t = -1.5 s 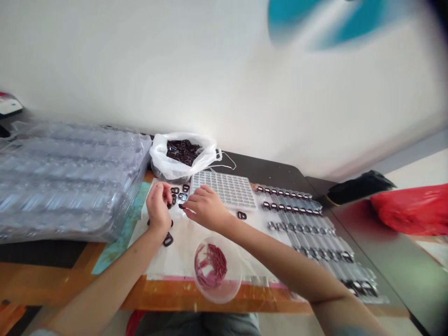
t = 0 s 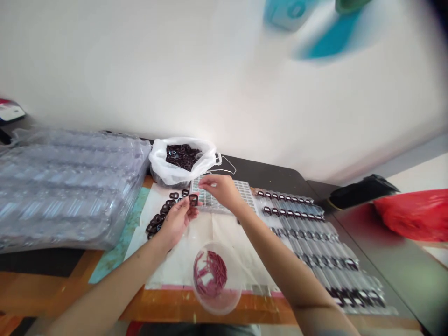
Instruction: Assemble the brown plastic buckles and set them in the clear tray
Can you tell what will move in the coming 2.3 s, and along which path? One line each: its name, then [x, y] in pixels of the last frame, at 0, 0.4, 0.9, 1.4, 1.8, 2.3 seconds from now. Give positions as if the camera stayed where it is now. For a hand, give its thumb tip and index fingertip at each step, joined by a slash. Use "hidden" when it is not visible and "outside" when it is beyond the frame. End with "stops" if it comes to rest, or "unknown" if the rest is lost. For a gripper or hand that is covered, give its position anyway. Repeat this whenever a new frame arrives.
brown plastic buckle: [194, 200] [201, 209] [202, 210] [203, 212] [201, 211] [199, 207]
small silvery buckle insert: [199, 186] [201, 206] [201, 207] [200, 206] stops
left hand: [192, 198]/[196, 198] [199, 205]/[203, 209] [200, 206]/[204, 210] [201, 207]/[206, 211] [200, 207]/[203, 210] [198, 201]/[202, 201]
right hand: [202, 185]/[199, 186] [205, 203]/[202, 204] [207, 205]/[201, 207] [206, 205]/[201, 208] [207, 206]/[199, 207] [220, 239]/[205, 239]

